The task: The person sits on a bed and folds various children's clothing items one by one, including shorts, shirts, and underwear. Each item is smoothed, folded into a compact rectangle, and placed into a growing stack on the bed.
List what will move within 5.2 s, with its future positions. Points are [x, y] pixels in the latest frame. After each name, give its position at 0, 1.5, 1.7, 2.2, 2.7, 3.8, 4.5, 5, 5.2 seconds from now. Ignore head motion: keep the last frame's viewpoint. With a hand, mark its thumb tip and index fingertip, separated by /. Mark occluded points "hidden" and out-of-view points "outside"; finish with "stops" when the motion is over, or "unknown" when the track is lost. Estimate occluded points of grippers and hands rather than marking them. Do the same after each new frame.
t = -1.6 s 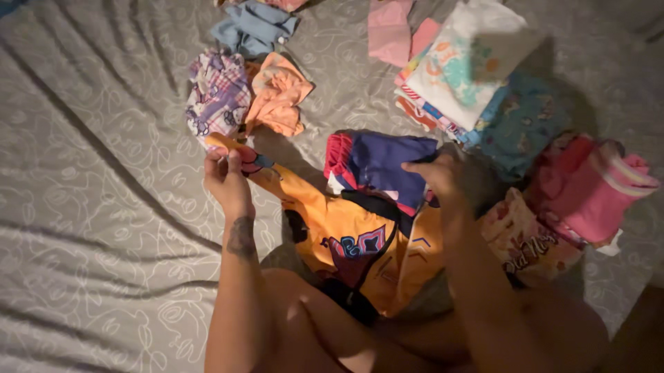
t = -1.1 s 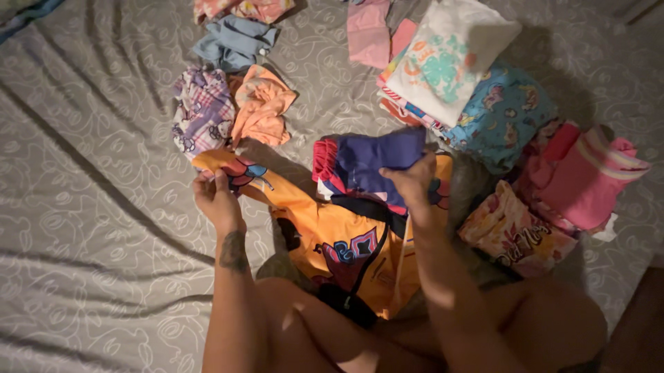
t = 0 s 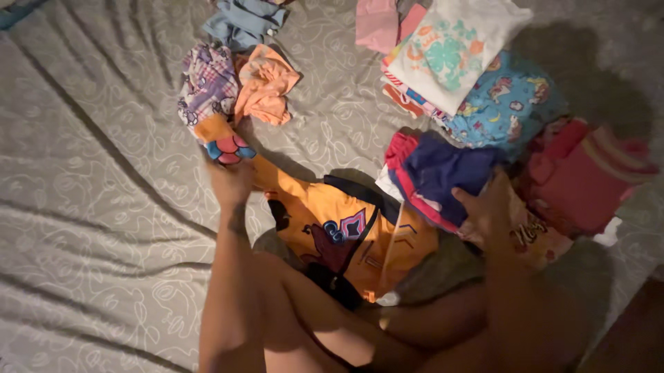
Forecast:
orange jacket with black trim: [344, 233] [323, 211] [336, 214] [359, 222] [363, 215] [363, 215] [368, 211] [379, 222] [361, 225]
folded navy and red shorts bundle: [441, 178] [433, 161] [433, 161] [433, 161] [432, 168] [549, 163] [575, 176] [568, 173] [567, 169]
left hand: [241, 156]/[226, 150] [287, 70]/[276, 63] [346, 98]/[335, 79] [321, 222]/[324, 203] [398, 180]/[380, 177] [578, 197]/[576, 150] [426, 151]/[423, 126] [412, 190]/[420, 188] [367, 238]/[375, 240]
right hand: [454, 187]/[489, 159] [313, 148]/[316, 131] [329, 112]/[330, 100] [380, 110]/[382, 98] [471, 166]/[477, 159] [507, 192]/[531, 167] [593, 182]/[595, 170] [591, 181]/[577, 167] [569, 183]/[566, 170]

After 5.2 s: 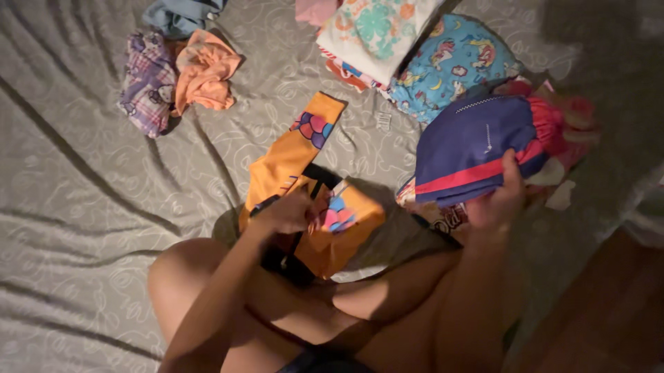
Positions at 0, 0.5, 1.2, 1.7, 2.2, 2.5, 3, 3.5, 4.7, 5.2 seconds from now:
orange jacket with black trim: [311, 212] [321, 209] [315, 217] [293, 203] [289, 209] [350, 205] [347, 234] [350, 234] [312, 207] [391, 217]
folded navy and red shorts bundle: [482, 147] [455, 149] [438, 155] [338, 241] [342, 242] [374, 238] [382, 263] [364, 269] hidden [469, 195]
left hand: [308, 225]/[317, 226] [316, 112]/[310, 98] [267, 224]/[275, 213] [277, 200]/[249, 176] [280, 206]/[268, 186] [341, 232]/[344, 205] [363, 272]/[372, 242] [337, 225]/[325, 209] [213, 253]/[245, 201] [190, 180]/[213, 152]
right hand: [496, 161]/[496, 149] [490, 156]/[470, 144] [465, 160]/[455, 143] [383, 238]/[373, 226] [364, 242]/[366, 225] [371, 232]/[369, 228] [401, 232]/[400, 227] [368, 231]/[367, 229] [340, 158]/[327, 147] [314, 82]/[302, 75]

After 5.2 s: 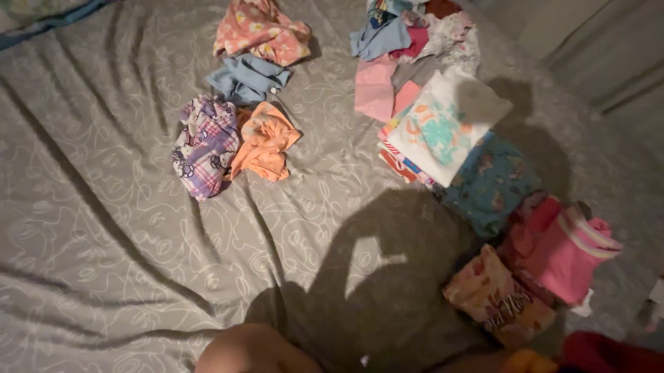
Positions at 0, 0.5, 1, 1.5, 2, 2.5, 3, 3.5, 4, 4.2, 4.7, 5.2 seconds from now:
orange jacket with black trim: [527, 363] [346, 135] [338, 144] [342, 155] stops
folded navy and red shorts bundle: [607, 352] [359, 188] [358, 174] [364, 182] stops
peach T-shirt: [266, 141] [267, 133] [265, 138] [326, 217] [432, 229] [413, 224] [356, 215] [326, 239] [289, 188] [320, 208] [342, 268] [337, 274]
left hand: [323, 305]/[335, 269] [281, 159]/[270, 141] [250, 122]/[248, 115] [340, 202]/[323, 159] [466, 301]/[453, 249] [372, 287]/[375, 261] [150, 192]/[150, 191] [72, 290]/[73, 273] outside/[27, 267] outside [394, 335]/[391, 323] [276, 212]/[258, 207]
right hand: [418, 203]/[399, 191] [368, 126]/[357, 122] [355, 165]/[379, 148] [378, 187]/[375, 152] [524, 243]/[516, 208] outside/[663, 188] [586, 199]/[565, 175] [557, 177]/[532, 168] [501, 98]/[488, 82] [480, 140]/[471, 134] [438, 247]/[429, 240] [405, 270]/[410, 267]

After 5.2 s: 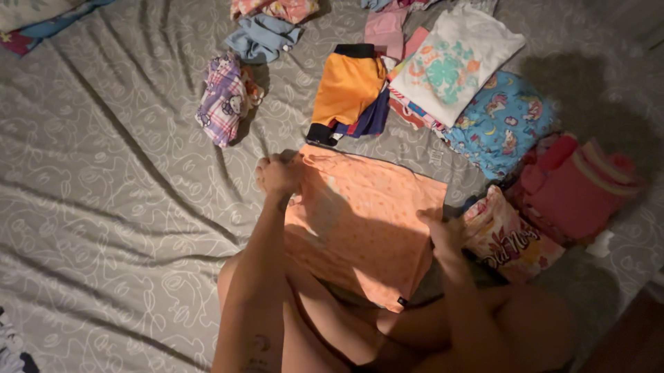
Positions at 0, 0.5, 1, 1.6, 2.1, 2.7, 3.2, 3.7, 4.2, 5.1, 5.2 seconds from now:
peach T-shirt: [358, 223] [375, 185] [377, 159] [358, 203] [364, 201] [357, 220] [358, 221] [385, 213] [341, 204] [366, 192] [380, 201]
left hand: [296, 161]/[280, 157] [278, 118]/[281, 95] [275, 191]/[279, 174] [275, 238]/[278, 222] [306, 156]/[296, 166] [290, 217]/[283, 213] [290, 182]/[286, 188] [297, 173]/[294, 166] [303, 163]/[306, 172] [357, 194]/[370, 192] [371, 202]/[381, 194]
right hand: [421, 215]/[426, 212] [495, 175]/[512, 152] [464, 216]/[465, 194] [429, 252]/[425, 238] [425, 175]/[435, 165] [439, 212]/[434, 206] [423, 209]/[441, 208] [453, 200]/[467, 198] [318, 187]/[330, 170] [359, 239]/[364, 227] [404, 231]/[417, 213]

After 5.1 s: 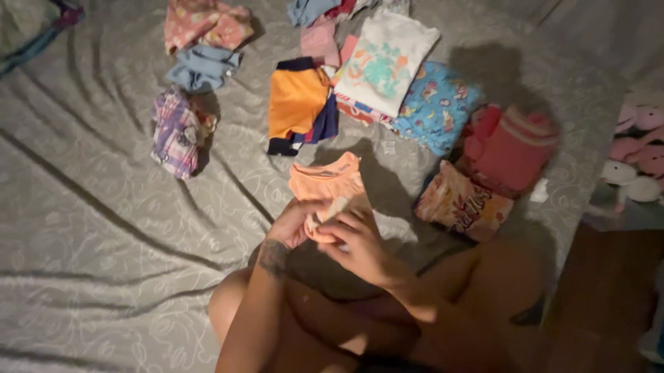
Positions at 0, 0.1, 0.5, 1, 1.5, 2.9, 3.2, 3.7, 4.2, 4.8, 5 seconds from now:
peach T-shirt: [330, 195] [344, 200] [418, 169] [434, 149] [431, 150] [432, 148] [429, 149] [417, 157] [388, 88] [363, 96] hidden
clothes stack topped by white printed shirt: [384, 66] [384, 66] [384, 66] [381, 61] [384, 47] [374, 57] [380, 52] [384, 47] outside outside [409, 21]
left hand: [322, 199]/[334, 195] [337, 203]/[344, 194] [405, 158]/[404, 161] [373, 87]/[368, 90] [372, 57]/[365, 72] [366, 74]/[353, 88] [372, 67]/[368, 77] [373, 65]/[375, 68] outside outside [388, 33]/[364, 30]
right hand: [333, 239]/[334, 227] [371, 220]/[378, 202] [458, 149]/[420, 147] [470, 141]/[444, 135] [467, 142]/[448, 138] [466, 138]/[443, 133] [463, 139]/[442, 135] [447, 146]/[428, 146] [413, 79]/[393, 76] [402, 74]/[390, 69] [426, 29]/[428, 18]

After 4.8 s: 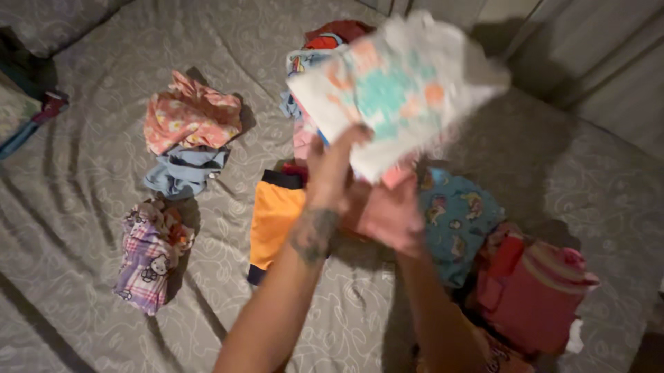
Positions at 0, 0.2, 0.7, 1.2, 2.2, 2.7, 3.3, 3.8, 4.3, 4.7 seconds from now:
clothes stack topped by white printed shirt: [394, 95] [411, 138] [394, 175] [394, 186] stops
light pink garment: [304, 137] [304, 137] [304, 137] [318, 137] [316, 138] [246, 171] outside [302, 372] outside outside
left hand: [365, 136]/[354, 125] [376, 181]/[350, 159] [373, 211]/[344, 196] [329, 172]/[324, 170] [328, 153]/[321, 145] [218, 135]/[228, 159] [166, 366]/[196, 351] [233, 366]/[214, 343] outside/[159, 363] outside
right hand: [403, 192]/[390, 178] [435, 139]/[438, 119] [459, 141]/[474, 139] [355, 173]/[373, 143] [359, 178]/[377, 150] [350, 188]/[372, 153] outside outside outside outside

